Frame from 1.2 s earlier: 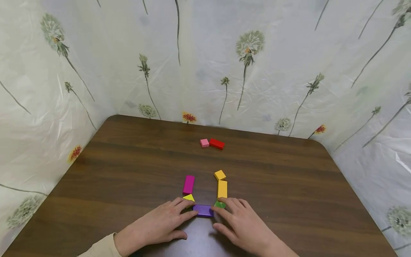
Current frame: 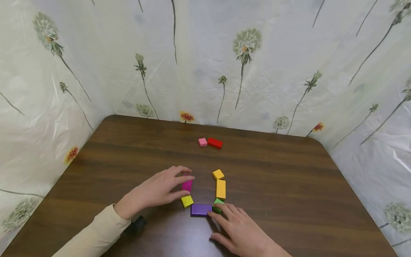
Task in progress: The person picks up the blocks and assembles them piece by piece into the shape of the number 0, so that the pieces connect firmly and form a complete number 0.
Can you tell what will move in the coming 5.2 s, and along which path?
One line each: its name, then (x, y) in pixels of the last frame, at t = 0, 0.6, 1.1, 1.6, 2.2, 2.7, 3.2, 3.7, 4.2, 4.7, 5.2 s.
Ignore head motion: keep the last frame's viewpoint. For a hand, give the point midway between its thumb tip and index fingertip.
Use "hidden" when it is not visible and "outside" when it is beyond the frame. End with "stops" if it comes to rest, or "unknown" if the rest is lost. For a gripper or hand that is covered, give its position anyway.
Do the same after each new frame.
small pink square block: (202, 142) (202, 142) (202, 142) (202, 142) (202, 142) (203, 142) (203, 143) (203, 143) (201, 143) (197, 147) (193, 153)
left hand: (200, 185) (199, 149) (200, 145) (203, 145) (209, 140) (212, 141) (212, 142) (211, 142) (211, 140) (206, 143) (202, 149)

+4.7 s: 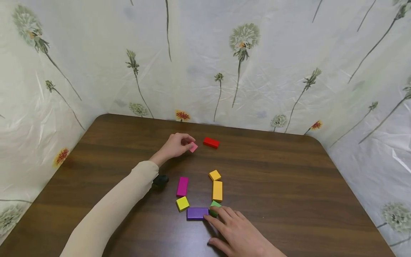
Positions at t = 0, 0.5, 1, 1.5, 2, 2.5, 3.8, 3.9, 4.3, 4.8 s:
small pink square block: (193, 147) (188, 153) (188, 161) (189, 167) (189, 167) (190, 168) (189, 172) stops
left hand: (203, 143) (198, 149) (197, 156) (199, 161) (199, 162) (199, 164) (199, 167) (199, 167) (199, 168) (198, 165)

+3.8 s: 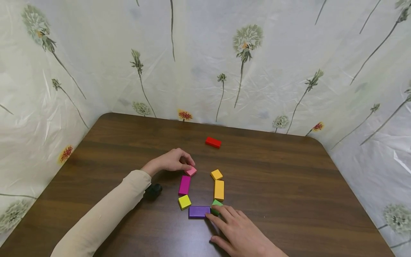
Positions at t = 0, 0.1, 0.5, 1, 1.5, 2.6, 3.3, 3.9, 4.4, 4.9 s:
left hand: (201, 166) (201, 167) (201, 167) (200, 164) (195, 179) (200, 223) unknown
right hand: (215, 224) (215, 224) (215, 224) (215, 223) (215, 224) (215, 224) (217, 216) (233, 168) (233, 153) (230, 144)

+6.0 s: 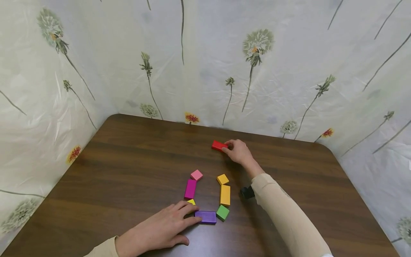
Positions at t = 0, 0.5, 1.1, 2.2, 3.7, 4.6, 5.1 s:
red rectangular block: (220, 146) (219, 148) (219, 150) (213, 161) (211, 166) (210, 170) (210, 172)
right hand: (231, 146) (230, 148) (229, 148) (224, 159) (222, 164) (222, 167) (222, 168)

